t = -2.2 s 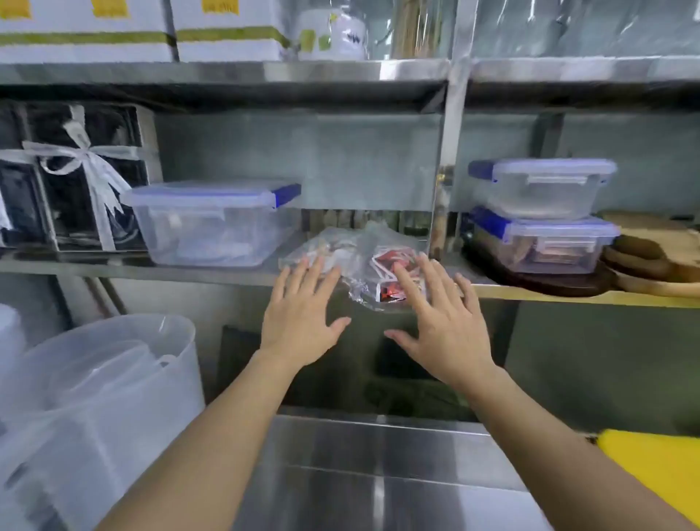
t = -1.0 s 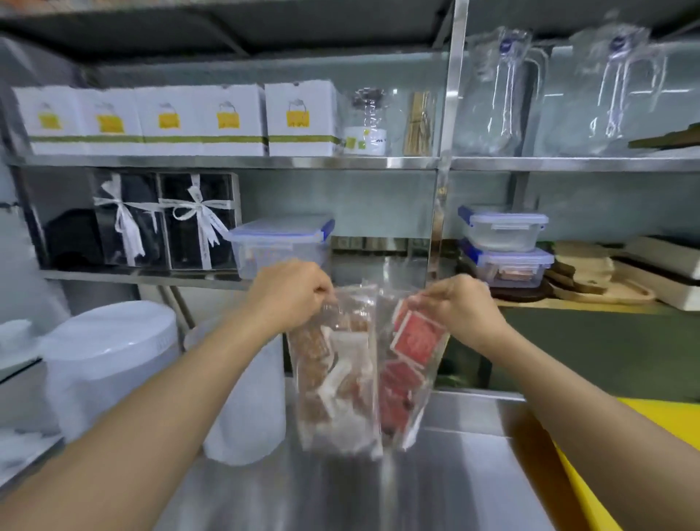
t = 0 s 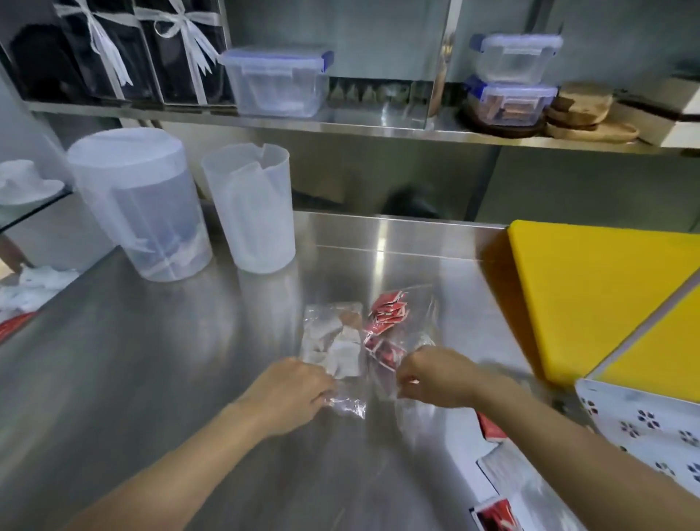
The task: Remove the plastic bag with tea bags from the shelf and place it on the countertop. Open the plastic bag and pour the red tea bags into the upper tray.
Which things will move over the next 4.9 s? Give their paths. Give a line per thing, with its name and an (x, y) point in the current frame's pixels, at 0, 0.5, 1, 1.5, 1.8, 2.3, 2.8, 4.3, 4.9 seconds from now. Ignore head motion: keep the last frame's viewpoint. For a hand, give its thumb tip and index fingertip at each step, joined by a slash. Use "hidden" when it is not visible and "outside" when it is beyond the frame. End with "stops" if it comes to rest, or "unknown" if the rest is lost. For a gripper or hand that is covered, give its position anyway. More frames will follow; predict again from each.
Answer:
large clear plastic bag: (402, 339) (409, 369) (410, 359) (439, 331) (421, 268) (415, 256) (393, 288) (413, 310) (412, 300)
smaller crinkled clear plastic bag: (334, 356) (331, 381) (346, 404) stops
bunch of red tea bags: (386, 326) (387, 339) (390, 335) (384, 345) (379, 354) (396, 360) (477, 368) (539, 381) (486, 370)
bunch of brown and white tea bags: (332, 339) (330, 363) (353, 399) stops
left hand: (331, 388)/(330, 387) (343, 424)/(339, 417) (419, 439)/(413, 374) (424, 299)/(421, 317) (412, 211)/(421, 228) (368, 176)/(377, 193) (206, 174)/(191, 151) (374, 239)/(378, 245) (373, 219)/(377, 228)
right hand: (398, 386)/(399, 387) (401, 442)/(389, 417) (436, 448)/(424, 376) (454, 323)/(486, 285) (458, 302)/(505, 264) (470, 285)/(470, 290) (474, 260)/(482, 269) (535, 240)/(529, 249) (544, 236)/(536, 247)

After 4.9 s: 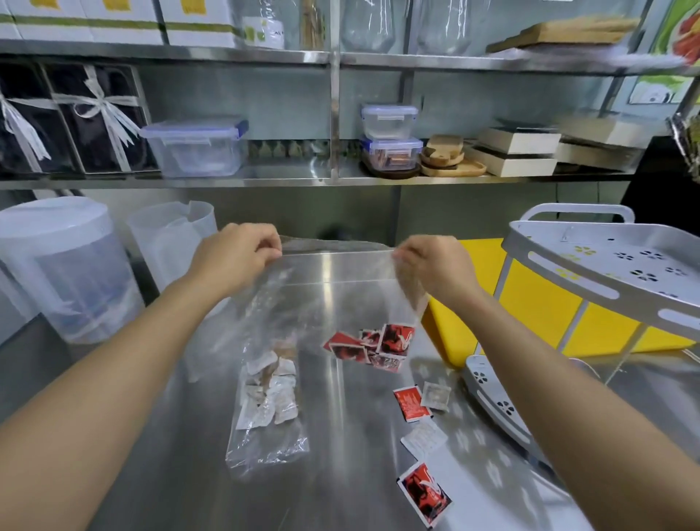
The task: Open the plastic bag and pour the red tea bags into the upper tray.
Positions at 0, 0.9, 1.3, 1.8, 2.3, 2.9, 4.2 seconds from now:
large clear plastic bag: (317, 307) (335, 319) (339, 330) (354, 284) (397, 184) (656, 158) outside
bunch of red tea bags: (374, 347) (382, 369) (396, 368) (413, 354) (498, 258) outside outside
left hand: (276, 248)/(279, 254) (283, 256)/(287, 256) (409, 282)/(403, 269) (450, 231)/(441, 235) (520, 63)/(507, 67) outside outside
right hand: (397, 246)/(397, 254) (402, 268)/(403, 271) (399, 270)/(403, 272) (444, 324)/(447, 323) (531, 200)/(532, 202) outside outside

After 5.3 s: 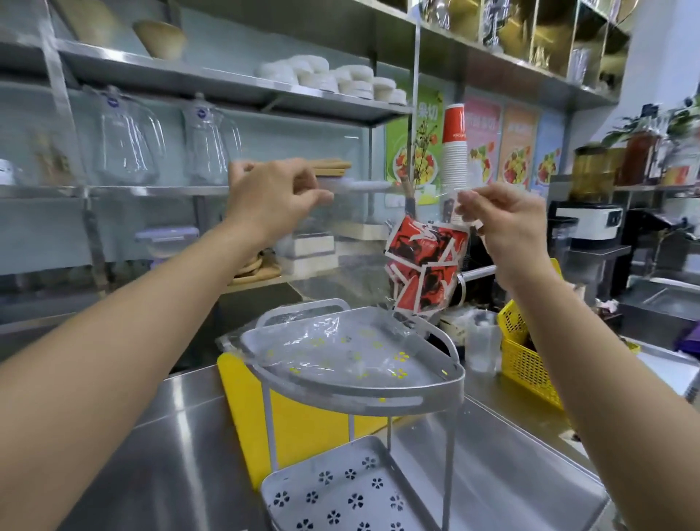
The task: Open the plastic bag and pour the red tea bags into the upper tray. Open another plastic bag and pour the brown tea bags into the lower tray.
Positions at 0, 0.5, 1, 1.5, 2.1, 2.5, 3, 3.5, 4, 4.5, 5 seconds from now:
large clear plastic bag: (345, 279) (336, 306) (330, 308) (337, 278) (334, 273) (336, 202) (272, 215) outside hidden hidden hidden
bunch of red tea bags: (424, 263) (406, 340) (398, 274) (354, 334) (352, 333) (320, 337) stops
left hand: (338, 183)/(322, 187) (302, 248)/(276, 218) (279, 224)/(280, 224) (275, 202)/(276, 202) (264, 241)/(267, 243) (248, 141)/(248, 152) (160, 149)/(156, 171) outside unknown
right hand: (457, 191)/(456, 197) (431, 304)/(427, 303) (424, 200)/(419, 218) (418, 209)/(415, 224) (402, 268)/(403, 273) (416, 171)/(416, 176) (354, 164)/(355, 165) (17, 407)/(11, 413) outside outside outside

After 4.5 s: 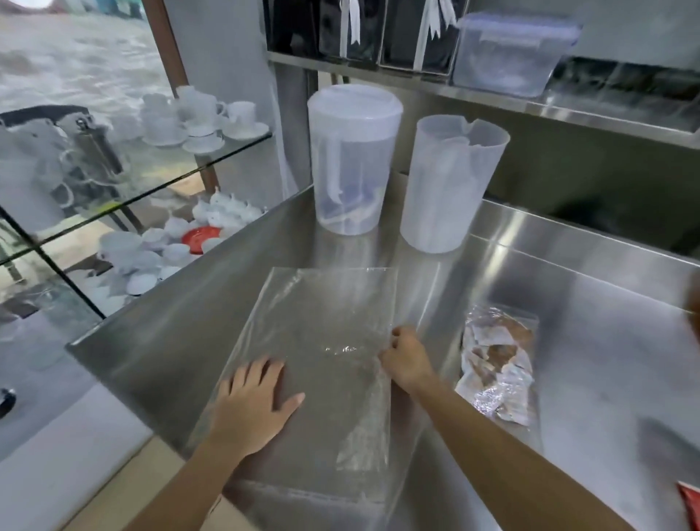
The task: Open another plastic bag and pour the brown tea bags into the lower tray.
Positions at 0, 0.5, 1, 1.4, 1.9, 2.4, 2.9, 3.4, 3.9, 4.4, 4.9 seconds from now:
large clear plastic bag: (312, 378) (363, 354) stops
smaller crinkled clear plastic bag: (499, 378) (499, 378) (528, 400) (566, 418) (649, 315) (656, 295) (641, 348) (636, 377) (676, 382) (663, 376) outside
bunch of brown and white tea bags: (498, 367) (498, 367) (524, 369) (559, 398) (623, 379) (606, 383) outside (668, 442) (672, 430) (644, 421) outside
left hand: (305, 394)/(281, 357) (430, 380)/(413, 372) (510, 362)/(495, 379) (538, 373)/(547, 376) outside outside outside (665, 321)/(679, 325) (641, 299)/(639, 306) (642, 293)/(634, 297) outside
right hand: (377, 348)/(378, 344) (442, 403)/(488, 362) (550, 402)/(547, 404) (644, 406)/(644, 401) outside (657, 378)/(660, 375) outside outside outside outside outside

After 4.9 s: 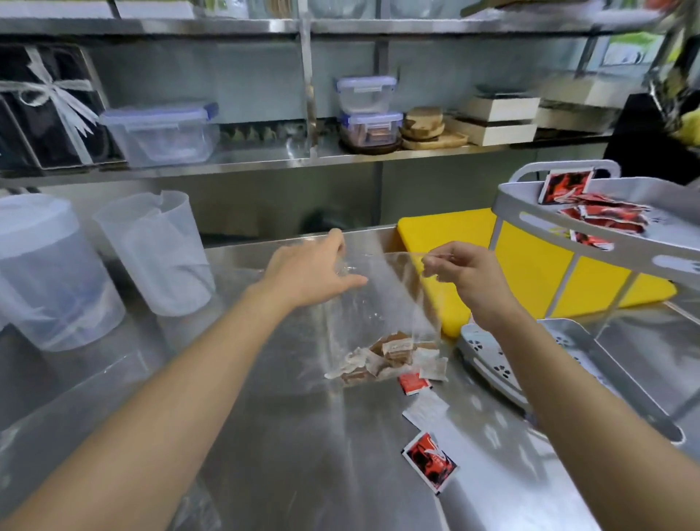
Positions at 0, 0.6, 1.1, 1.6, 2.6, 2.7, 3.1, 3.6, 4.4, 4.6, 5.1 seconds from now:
smaller crinkled clear plastic bag: (372, 317) (516, 334) (590, 349) (555, 366) (553, 356) (553, 356) (610, 351) (601, 341) (587, 342) (591, 345) (594, 349)
bunch of brown and white tea bags: (388, 360) (546, 376) (646, 392) (587, 398) (610, 396) (613, 394) (646, 380) (610, 383) (575, 353) (577, 353) (571, 350)
left hand: (366, 276)/(341, 256) (572, 266)/(541, 277) (568, 306)/(597, 272) (488, 375)/(509, 364) (589, 385)/(533, 348) (591, 376)/(538, 343) (634, 341)/(598, 330) (662, 443)/(599, 368) (525, 305)/(538, 311) (530, 290)/(541, 293) (545, 286)/(546, 287)
right hand: (421, 257)/(422, 263) (565, 312)/(567, 289) (677, 371)/(681, 363) (636, 401)/(630, 387) (649, 374)/(639, 373) (647, 372)/(643, 373) (664, 356)/(674, 370) (631, 372)/(627, 371) (615, 336)/(615, 339) (621, 329)/(629, 338) (615, 331)/(626, 321)

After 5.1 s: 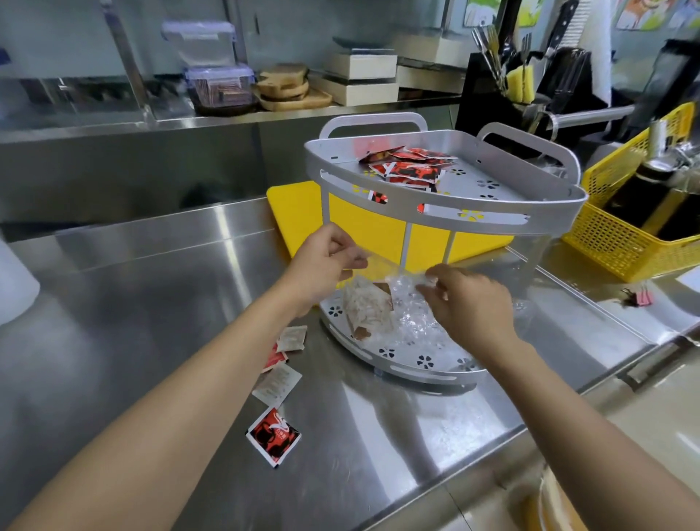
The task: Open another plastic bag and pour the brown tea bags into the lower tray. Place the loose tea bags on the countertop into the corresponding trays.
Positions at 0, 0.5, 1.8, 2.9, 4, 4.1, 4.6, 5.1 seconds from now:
smaller crinkled clear plastic bag: (399, 301) (405, 312) (423, 281) (217, 269) outside outside outside outside
bunch of brown and white tea bags: (367, 307) (375, 318) (373, 310) (362, 315) (362, 315) (362, 315) hidden hidden
left hand: (356, 246)/(351, 247) (361, 286)/(369, 289) (379, 254)/(386, 259) (154, 239)/(157, 240) outside outside outside outside
right hand: (416, 282)/(428, 271) (412, 292)/(413, 284) (464, 257)/(468, 266) (222, 242)/(204, 222) (43, 460)/outside outside outside outside

